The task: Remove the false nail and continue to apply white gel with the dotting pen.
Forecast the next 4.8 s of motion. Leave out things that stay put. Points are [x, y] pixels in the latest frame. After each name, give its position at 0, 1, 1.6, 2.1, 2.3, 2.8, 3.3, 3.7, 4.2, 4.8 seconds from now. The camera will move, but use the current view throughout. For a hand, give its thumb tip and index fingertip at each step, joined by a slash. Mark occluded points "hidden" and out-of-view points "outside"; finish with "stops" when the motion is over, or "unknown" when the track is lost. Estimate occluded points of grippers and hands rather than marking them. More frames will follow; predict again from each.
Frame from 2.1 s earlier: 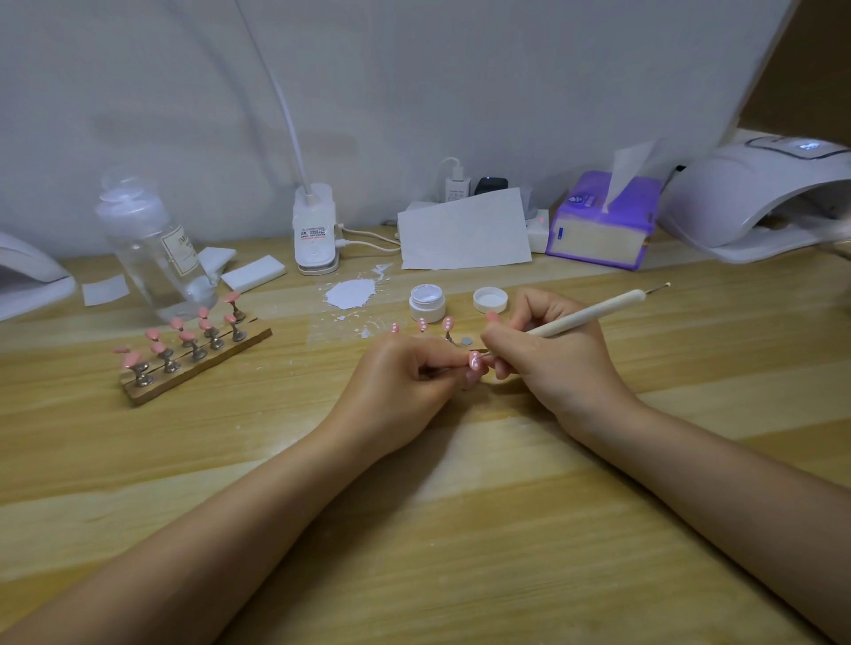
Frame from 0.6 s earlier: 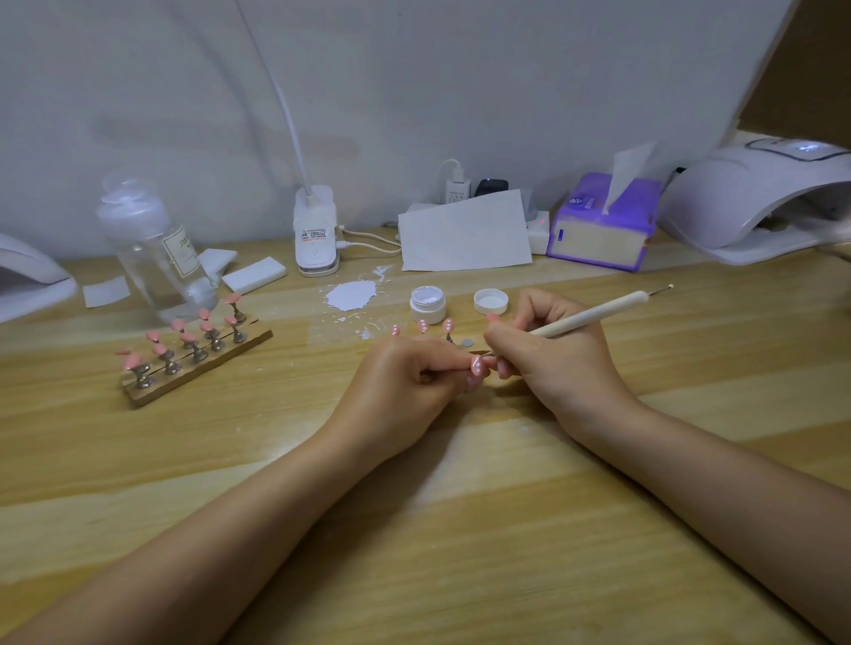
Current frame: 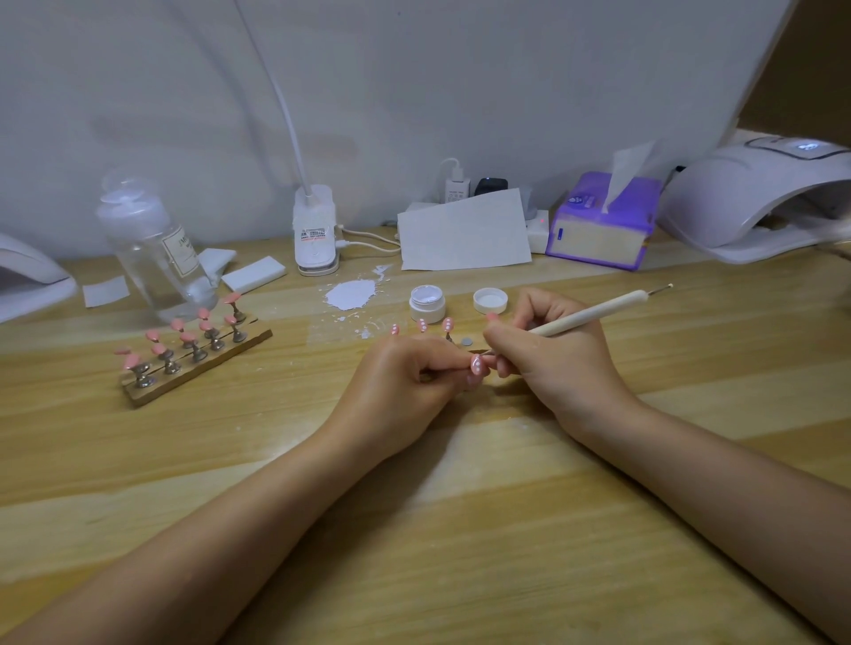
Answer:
white dotting pen: [585, 317] [562, 357] [582, 332] [547, 337] [545, 336] [548, 331] [562, 330] [560, 342] [568, 353] [613, 299]
pink false nail on metal peg: [477, 366] [465, 346] [487, 321] [468, 322] stops
pink false nail on metal peg: [491, 318] [491, 318] [491, 318] [491, 318] [491, 318] [491, 318] [491, 318] [500, 323] [489, 334] [472, 341]
left hand: [482, 367]/[494, 361] [474, 354]/[496, 343] [483, 361]/[495, 350] [483, 366]/[490, 373] [477, 367]/[486, 375] [473, 370]/[487, 371] [470, 370]/[491, 346] [473, 368]/[494, 342] [483, 366]/[512, 338] [486, 357]/[502, 346]
right hand: [480, 324]/[519, 339] [460, 362]/[486, 316] [483, 317]/[507, 287] [461, 320]/[481, 296] [461, 322]/[479, 297] [469, 319]/[488, 291] [486, 320]/[499, 300] [486, 327]/[498, 304] [477, 341]/[495, 310] [570, 248]/[525, 239]

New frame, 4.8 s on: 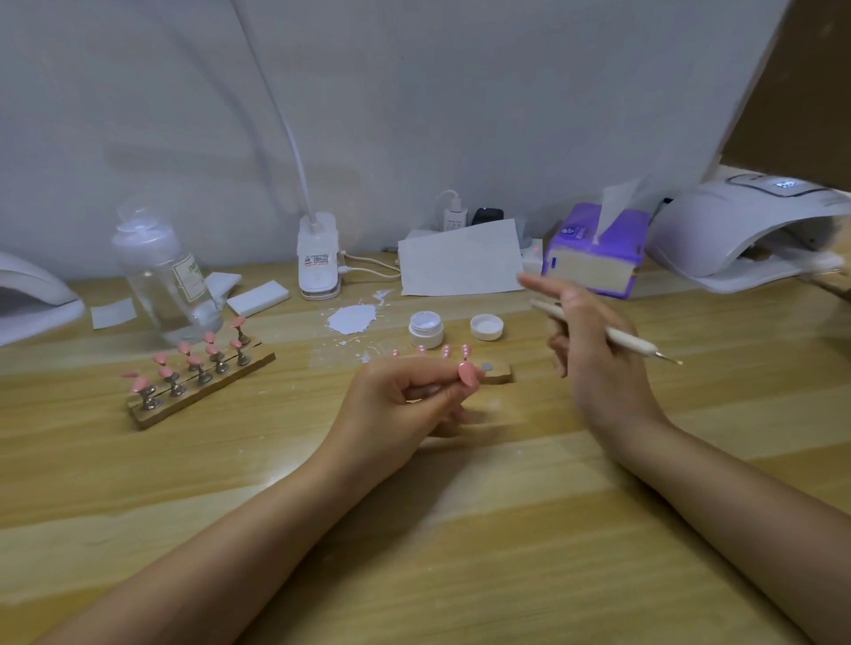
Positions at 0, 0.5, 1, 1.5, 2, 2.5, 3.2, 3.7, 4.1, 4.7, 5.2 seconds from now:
white dotting pen: [601, 331] [564, 250] [513, 241] [459, 264] [456, 273] [575, 314] [570, 342] stops
pink false nail on metal peg: [468, 375] [466, 374] [463, 372] [460, 374] [461, 374] [467, 383] [469, 392] stops
left hand: [481, 385]/[496, 374] [473, 384]/[491, 373] [470, 383]/[486, 376] [466, 383]/[482, 383] [466, 385]/[480, 389] [466, 394]/[480, 397] [462, 401]/[483, 396] stops
right hand: [560, 283]/[518, 273] [562, 239]/[548, 218] [451, 225]/[484, 236] [429, 270]/[442, 288] [423, 276]/[437, 295] [471, 289]/[493, 324] [477, 346]/[514, 369] stops

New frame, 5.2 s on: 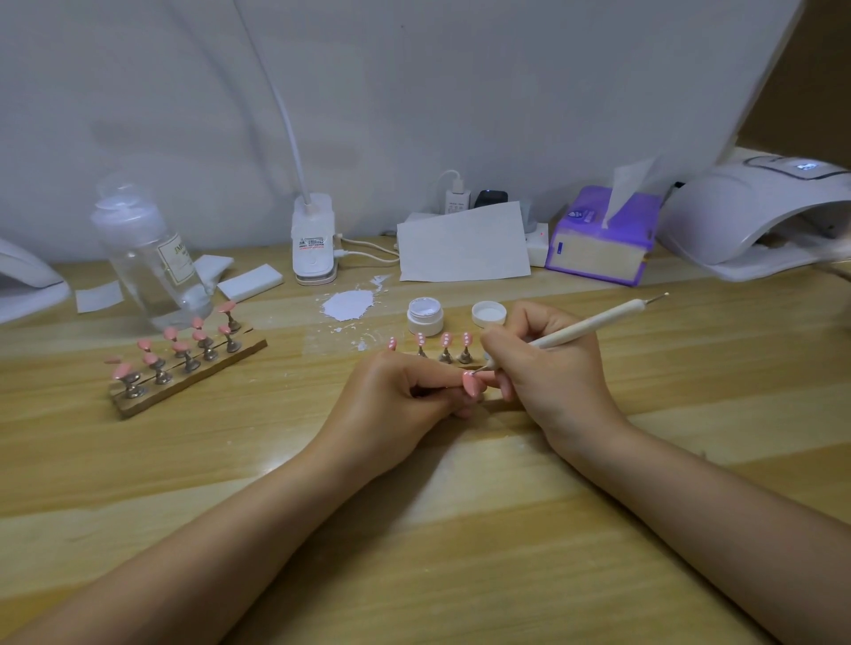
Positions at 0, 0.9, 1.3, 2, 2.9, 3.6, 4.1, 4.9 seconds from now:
left hand: [464, 392]/[482, 390] [464, 392]/[483, 380] [465, 392]/[483, 385] [469, 390]/[485, 389] [471, 390]/[490, 387] [472, 391]/[490, 391] [472, 389]/[490, 386] [474, 388]/[495, 378]

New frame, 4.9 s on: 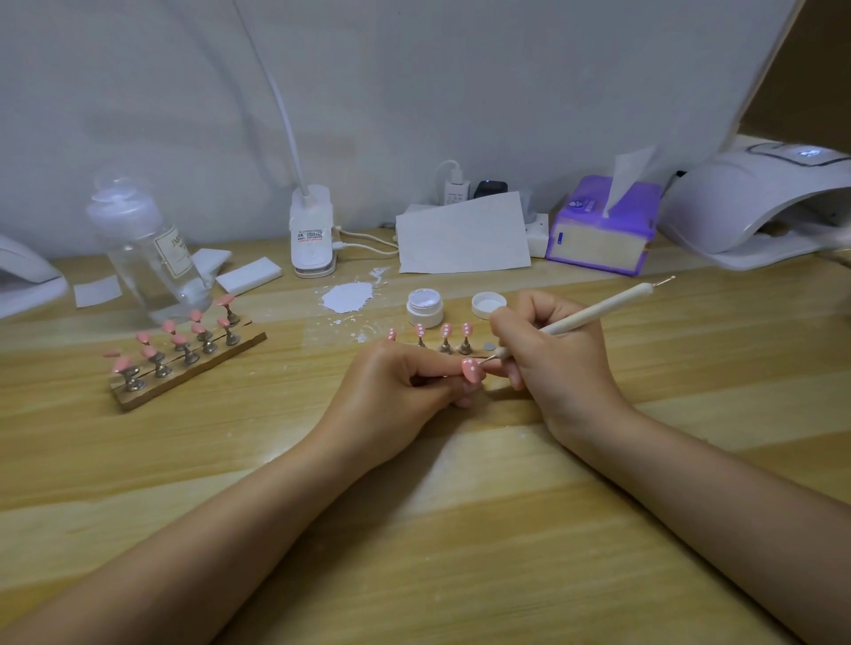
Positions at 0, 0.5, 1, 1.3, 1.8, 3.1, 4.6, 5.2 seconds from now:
white dotting pen: [582, 317] [572, 320] [570, 320] [570, 320] [568, 320] [570, 319] [603, 318] [580, 331]
right hand: [485, 319]/[525, 346] [479, 332]/[519, 350] [479, 331]/[519, 351] [475, 330]/[519, 350] [481, 337]/[516, 354] [482, 335]/[520, 352] [494, 275]/[511, 295] [466, 328]/[515, 348]

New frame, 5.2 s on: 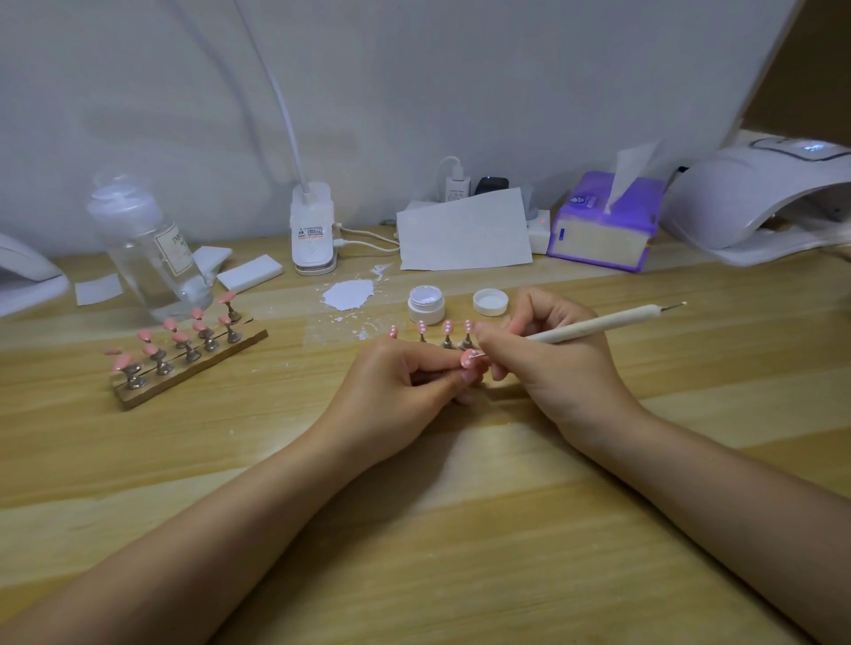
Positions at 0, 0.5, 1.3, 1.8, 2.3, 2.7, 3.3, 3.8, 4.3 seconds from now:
white dotting pen: [582, 327] [578, 329] [578, 328] [578, 328] [628, 325] [552, 361] [579, 334] [572, 323] [540, 357]
pink false nail on metal peg: [469, 359] [470, 359] [471, 360] [471, 360] [469, 358] [463, 346] [498, 316] [495, 326] [495, 326]
left hand: [479, 368]/[503, 375] [477, 368]/[502, 377] [476, 370]/[501, 379] [474, 370]/[499, 376] [486, 363]/[497, 362] [469, 358]/[495, 357] [446, 301]/[432, 288] [414, 355]/[395, 273] [409, 345]/[409, 298]
right hand: [468, 324]/[517, 344] [465, 327]/[511, 349] [464, 325]/[512, 348] [465, 327]/[513, 350] [536, 250]/[522, 297] [449, 369]/[490, 321] [487, 328]/[518, 300] [490, 318]/[517, 294] [545, 321]/[515, 307]

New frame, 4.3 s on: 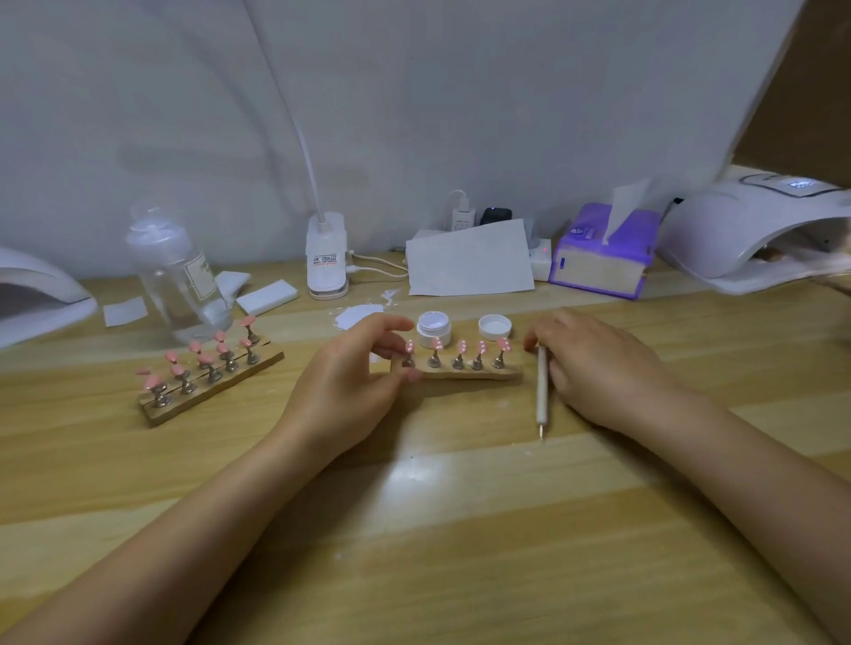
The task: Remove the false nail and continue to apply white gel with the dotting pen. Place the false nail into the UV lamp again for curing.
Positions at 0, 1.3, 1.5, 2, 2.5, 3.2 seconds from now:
white dotting pen: [543, 380] [475, 374] stops
wooden nail holder with pink false nails: [457, 368] outside [844, 261] [827, 268] [820, 263] [789, 260]
left hand: [418, 369]/[419, 324] [744, 263]/[742, 245] [755, 274]/[772, 264] [754, 300]/[782, 292] [832, 275]/[846, 285] [771, 266]/[794, 264]
right hand: [547, 346]/[518, 332] outside outside [844, 298]/outside [816, 278]/outside [810, 260]/[794, 268]

